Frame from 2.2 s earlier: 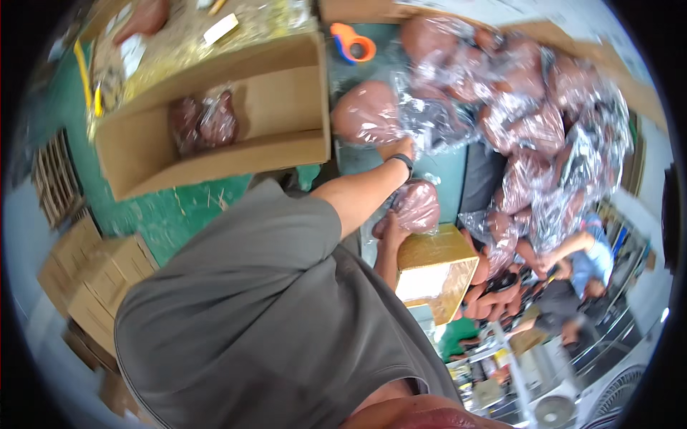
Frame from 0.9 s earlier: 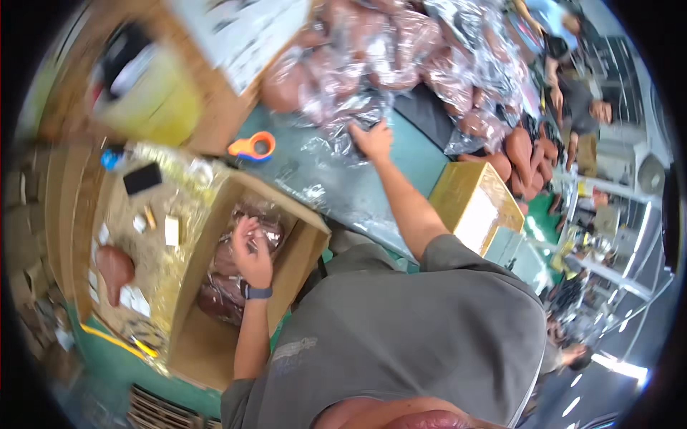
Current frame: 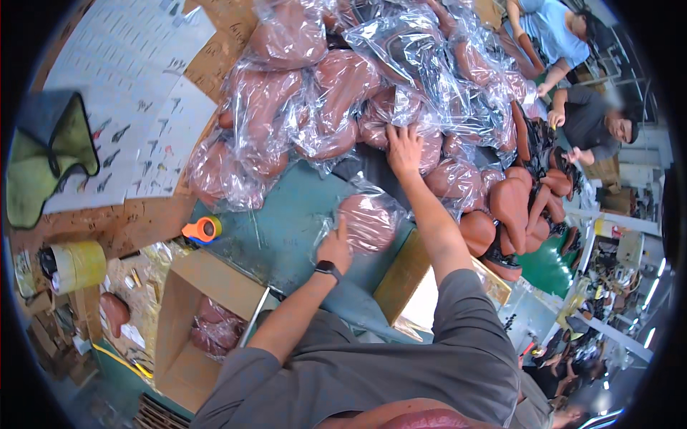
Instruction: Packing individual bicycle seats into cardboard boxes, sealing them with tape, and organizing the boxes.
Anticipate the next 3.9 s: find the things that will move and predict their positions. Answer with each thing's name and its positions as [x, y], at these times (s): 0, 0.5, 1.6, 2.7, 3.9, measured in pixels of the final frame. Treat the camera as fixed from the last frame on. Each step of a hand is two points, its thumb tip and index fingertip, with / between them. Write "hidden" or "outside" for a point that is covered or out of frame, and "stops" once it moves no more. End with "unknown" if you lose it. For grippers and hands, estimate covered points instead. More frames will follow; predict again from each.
bagged brown bicycle seat: [366, 222] [245, 334] hidden hidden hidden
bagged brown bicycle seat: [397, 123] [308, 274] [237, 277] [159, 368] hidden
bagged brown bicycle seat: [459, 182] [459, 182] [442, 188] [315, 213] hidden
left hand: [346, 248]/[340, 219] [239, 375]/[238, 347] [275, 303]/[267, 291] [207, 376]/[204, 363] [298, 411]/[305, 405]
right hand: [394, 141]/[393, 128] [341, 275]/[361, 248] [413, 211]/[424, 185] [301, 249]/[326, 225] [361, 401]/[371, 403]

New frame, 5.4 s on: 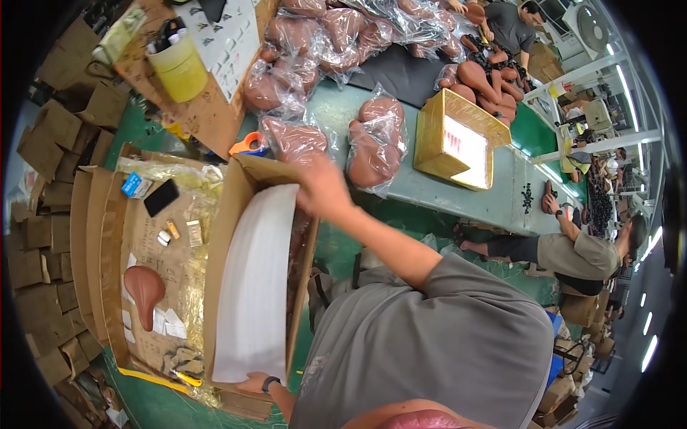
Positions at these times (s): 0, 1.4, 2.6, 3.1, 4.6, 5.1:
bagged brown bicycle seat: hidden [406, 69] [386, 58] hidden hidden hidden
bagged brown bicycle seat: hidden [391, 14] [340, 23] [344, 50] [322, 63] hidden
bagged brown bicycle seat: hidden [457, 52] [434, 26] [406, 54] hidden hidden
bagged brown bicycle seat: hidden hidden [399, 26] [404, 26] [386, 70] hidden
bagged brown bicycle seat: hidden hidden outside outside outside [343, 68]
bagged brown bicycle seat: hidden hidden hidden hidden [407, 23] [389, 24]
left hand: [245, 376]/[232, 384] [398, 11]/outside [356, 29]/[361, 10] [340, 32]/[331, 20] outside [357, 56]/[372, 58]
right hand: [296, 194]/[298, 163] [430, 71]/[424, 72] [437, 36]/[438, 29] [400, 29]/[414, 32] [402, 21]/[404, 15] [421, 40]/[405, 33]

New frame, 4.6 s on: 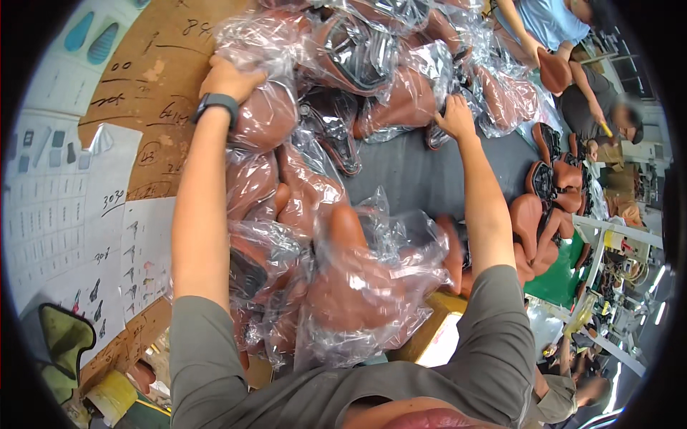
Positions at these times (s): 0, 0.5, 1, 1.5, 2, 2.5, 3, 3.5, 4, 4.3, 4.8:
bagged brown bicycle seat: [260, 97] [267, 345] hidden hidden hidden hidden hidden hidden hidden hidden hidden
bagged brown bicycle seat: [449, 118] [367, 278] [334, 246] [334, 246] [334, 246] [334, 246] [334, 246] hidden hidden hidden hidden
bagged brown bicycle seat: hidden [336, 65] [395, 75] [295, 324] [295, 324] [295, 324] [295, 324] hidden hidden hidden hidden
bagged brown bicycle seat: [403, 102] [403, 102] [409, 115] [403, 148] [425, 204] [416, 221] [416, 221] [416, 221] hidden hidden hidden
bagged brown bicycle seat: hidden [236, 47] [236, 47] [236, 47] [304, 56] [302, 183] [307, 168] hidden hidden hidden hidden
bagged brown bicycle seat: hidden hidden hidden hidden [377, 125] [384, 138] [366, 137] hidden hidden hidden hidden
bagged brown bicycle seat: hidden hidden hidden hidden hidden [297, 33] [310, 33] [193, 193] [214, 290] [210, 323] hidden
bagged brown bicycle seat: hidden hidden hidden hidden hidden hidden [330, 60] [330, 60] [358, 146] [443, 404] outside
left hand: [266, 72]/[230, 53] [286, 340]/[319, 323] [403, 97]/[381, 52] [191, 187]/[176, 131] [301, 41]/[265, 44] [269, 174]/[263, 133] [312, 66]/[331, 22] [157, 168]/[161, 121] [218, 291]/[194, 264] [238, 377]/[202, 355] [301, 406]/[257, 396]
right hand: [440, 107]/[450, 92] [428, 289]/[411, 252] [421, 105]/[426, 109] [446, 242]/[441, 200] [428, 182]/[450, 151] [421, 158]/[422, 112] [398, 175]/[408, 159] [395, 104]/[424, 86] [424, 153]/[406, 158] [473, 367]/[475, 339] [377, 426]/[387, 399]

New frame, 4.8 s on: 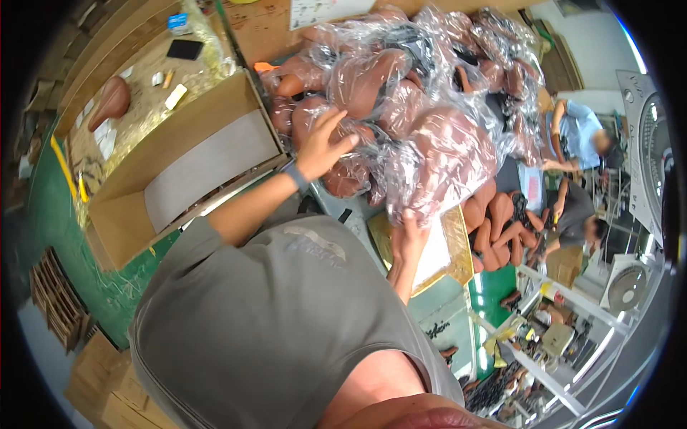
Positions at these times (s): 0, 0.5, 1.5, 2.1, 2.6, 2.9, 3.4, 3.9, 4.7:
bagged brown bicycle seat: [338, 156] [159, 207] [176, 205] [166, 200] stops
bagged brown bicycle seat: hidden hidden hidden [289, 67] [308, 77] [256, 104] [178, 187] [196, 176] [195, 184]
bagged brown bicycle seat: hidden hidden hidden [409, 104] [400, 111] [429, 117] [261, 130] [243, 150] [222, 154]
left hand: [353, 146]/[338, 102] [195, 240]/[190, 242] [160, 198]/[158, 193] [211, 126]/[210, 113] [302, 97]/[287, 69] [225, 128]/[235, 131] [179, 182]/[175, 186] [198, 166]/[192, 156] [339, 145]/[344, 134]
right hand: [406, 210]/[422, 190] [381, 68]/[368, 54] [176, 203]/[182, 203] [388, 118]/[412, 99] [417, 133]/[431, 106] [409, 145]/[431, 123] [267, 147]/[267, 142] [238, 169]/[242, 167] [346, 164]/[350, 143]

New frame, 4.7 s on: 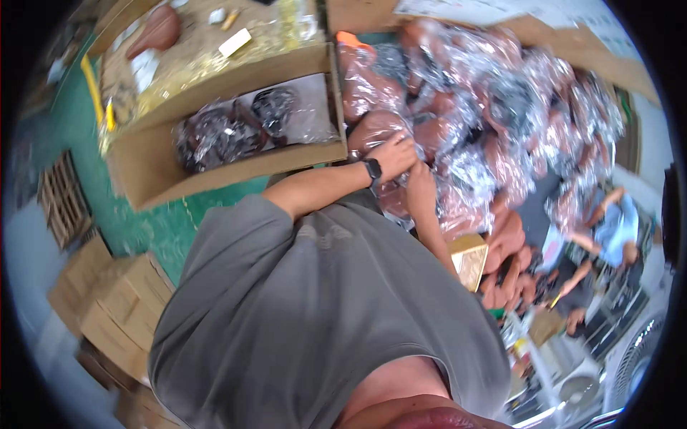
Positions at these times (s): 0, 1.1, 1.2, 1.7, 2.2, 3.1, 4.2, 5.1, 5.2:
bagged brown bicycle seat: [381, 137] [286, 117] [305, 112] stops
bagged brown bicycle seat: hidden hidden hidden [521, 112] [324, 121] [171, 147] [181, 135] stops
bagged brown bicycle seat: hidden hidden hidden hidden [486, 146] [232, 128] [230, 135] [213, 133] [213, 133]
bagged brown bicycle seat: hidden hidden hidden [371, 92] [371, 92] hidden [376, 88] [165, 139] [178, 137]
left hand: [404, 162]/[413, 153] [204, 168]/[189, 144] [221, 155]/[210, 127] [407, 169]/[420, 142] [341, 187]/[341, 150] [178, 169]/[178, 169] [236, 114]/[221, 94] [189, 177]/[194, 152] [188, 177]/[191, 154]
right hand: [403, 182]/[415, 164] [284, 110]/[295, 97] [344, 83]/[361, 65] [496, 102]/[540, 97] [477, 127]/[494, 109] [245, 100]/[264, 81] [347, 83]/[364, 62] [416, 119]/[440, 120] [417, 116]/[440, 112]

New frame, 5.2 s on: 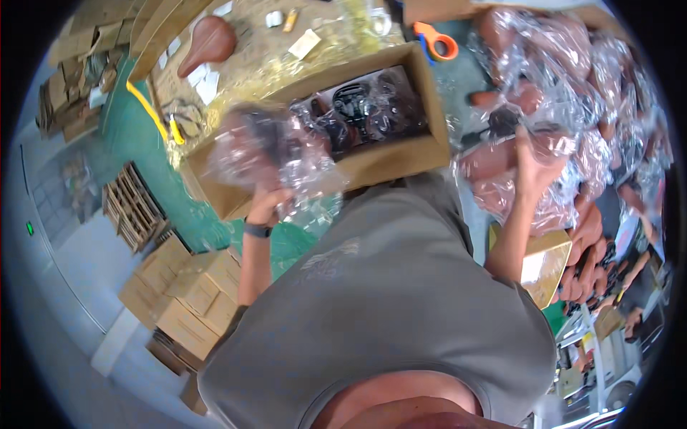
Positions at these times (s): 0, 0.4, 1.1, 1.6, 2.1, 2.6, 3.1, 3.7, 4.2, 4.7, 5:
white foam sheet: hidden hidden hidden hidden hidden hidden hidden [377, 328] [379, 324] [380, 331] [405, 281]
bagged brown bicycle seat: [263, 150] [342, 111] [330, 107] [326, 109] [322, 111] [319, 112] [319, 112] hidden hidden hidden hidden
bagged brown bicycle seat: [521, 153] [388, 133] [372, 124] [372, 124] [372, 124] [372, 124] hidden hidden hidden hidden hidden
bagged brown bicycle seat: hidden hidden [502, 182] [414, 74] [307, 127] [400, 95] [378, 87] hidden hidden hidden hidden
bagged brown bicycle seat: hidden [520, 106] [520, 106] [520, 106] [488, 110] [492, 162] [485, 132] stops
left hand: [285, 193]/[283, 168] [355, 130]/[340, 126] [344, 118]/[324, 100] [438, 132]/[426, 116] [335, 166]/[319, 148] [417, 118]/[394, 118] [394, 115]/[393, 119] [380, 293]/[400, 299] [352, 273]/[370, 276] [366, 252]/[388, 239] [339, 174]/[357, 161]
right hand: [521, 125]/[540, 119] [363, 106]/[383, 94] [470, 164]/[477, 148] [502, 139]/[495, 127] [472, 134]/[498, 136] [468, 184]/[487, 190] [438, 197]/[471, 201] [354, 297]/[363, 312] [372, 300]/[372, 297] [407, 322]/[409, 316] [342, 228]/[347, 201]

